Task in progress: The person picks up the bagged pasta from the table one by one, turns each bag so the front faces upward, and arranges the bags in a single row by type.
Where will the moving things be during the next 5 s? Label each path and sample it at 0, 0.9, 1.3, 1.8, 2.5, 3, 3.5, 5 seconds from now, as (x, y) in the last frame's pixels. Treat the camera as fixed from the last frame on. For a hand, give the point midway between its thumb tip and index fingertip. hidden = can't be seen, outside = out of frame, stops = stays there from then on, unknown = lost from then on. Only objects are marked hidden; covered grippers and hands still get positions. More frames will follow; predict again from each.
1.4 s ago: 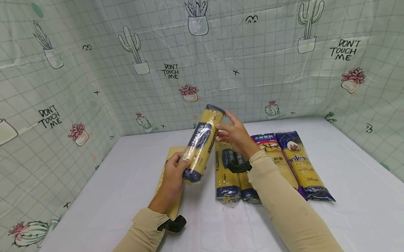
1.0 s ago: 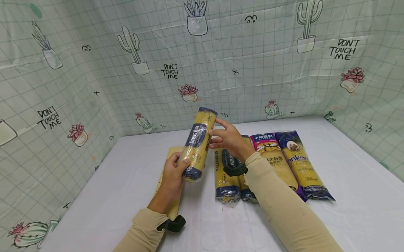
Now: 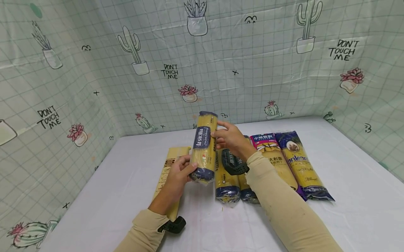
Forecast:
blue and yellow La Sicilia spaghetti bag: (205, 146) (205, 149) (205, 153) (203, 161) (205, 168) (205, 171) stops
left hand: (199, 159) (200, 161) (200, 164) (201, 173) (201, 182) (199, 176) (186, 169) (175, 170)
right hand: (215, 127) (216, 130) (215, 132) (213, 141) (209, 146) (213, 139) (210, 139) (205, 144)

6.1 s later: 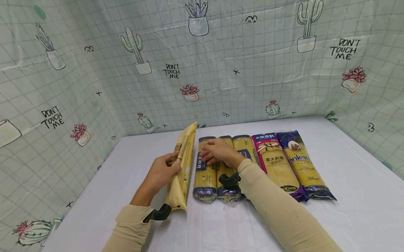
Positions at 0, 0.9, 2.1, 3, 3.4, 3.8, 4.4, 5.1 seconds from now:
pale yellow 100% durum pasta bag: (182, 166) (192, 163) (201, 163) (208, 154) (209, 151) (208, 151) (205, 153) (200, 155)
left hand: (181, 158) (190, 157) (199, 159) (204, 172) (205, 170) (204, 169) (201, 171) (196, 171)
right hand: (202, 146) (201, 139) (206, 134) (218, 127) (220, 123) (221, 122) (219, 124) (216, 127)

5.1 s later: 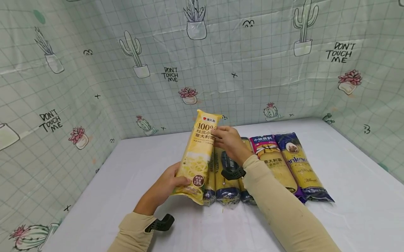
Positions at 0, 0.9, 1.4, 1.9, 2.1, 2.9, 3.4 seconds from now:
pale yellow 100% durum pasta bag: (199, 157) (189, 157) (182, 161) (181, 165) (181, 166) (182, 171) (181, 173)
left hand: (194, 173) (190, 166) (183, 167) (182, 170) (182, 171) (182, 176) (177, 176)
right hand: (214, 129) (201, 138) (194, 146) (192, 152) (192, 153) (190, 156) (197, 148)

